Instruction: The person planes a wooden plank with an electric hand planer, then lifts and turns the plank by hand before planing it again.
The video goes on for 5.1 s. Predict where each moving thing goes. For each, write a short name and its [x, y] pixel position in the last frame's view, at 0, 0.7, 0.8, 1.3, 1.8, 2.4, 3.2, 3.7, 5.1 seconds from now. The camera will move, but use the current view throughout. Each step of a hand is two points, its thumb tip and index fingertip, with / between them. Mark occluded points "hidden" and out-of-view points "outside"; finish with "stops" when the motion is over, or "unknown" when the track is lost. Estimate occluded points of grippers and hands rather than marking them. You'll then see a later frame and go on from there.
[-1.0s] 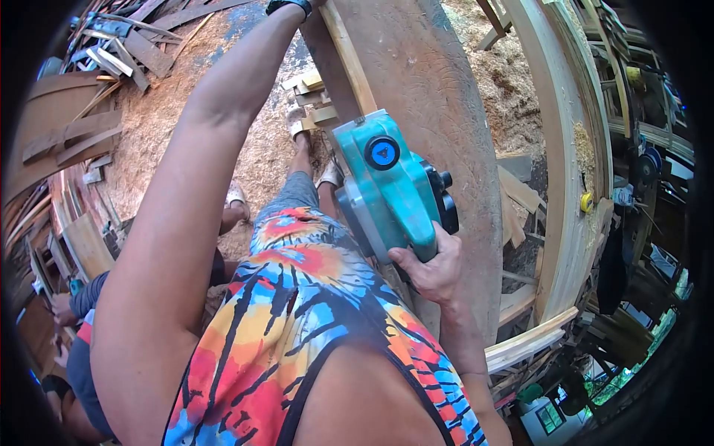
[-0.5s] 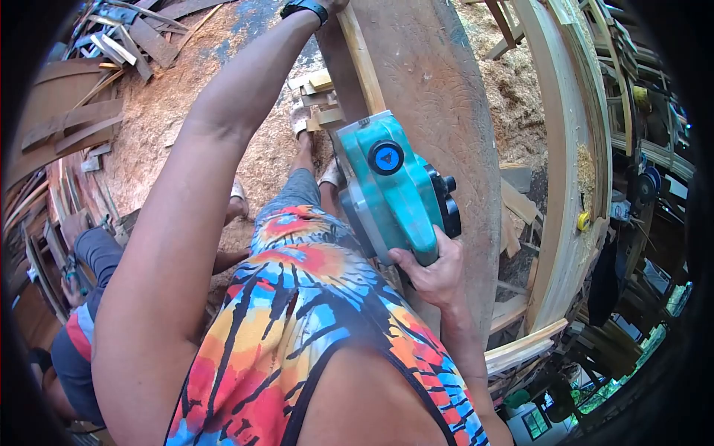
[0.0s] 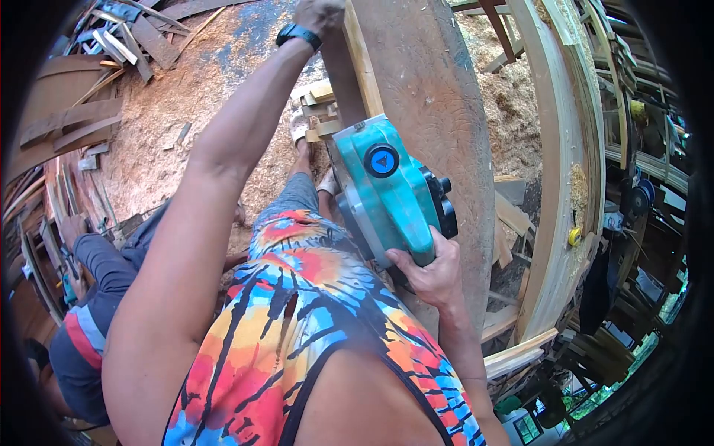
teal electric hand planer: [394, 195] [381, 141] [377, 130] [364, 84] [342, 19] outside outside outside outside
left hand: outside [376, 224]/[376, 217] [375, 225]/[375, 219] [362, 221]/[361, 217] [323, 131]/[319, 133] [301, 76]/[310, 105] [353, 30]/[332, 44] [347, 25]/[333, 35] outside
right hand: [390, 252]/[406, 240] [381, 188]/[396, 179] [378, 173]/[393, 163] [364, 110]/[377, 99] [337, 21]/[348, 18] outside outside outside unknown

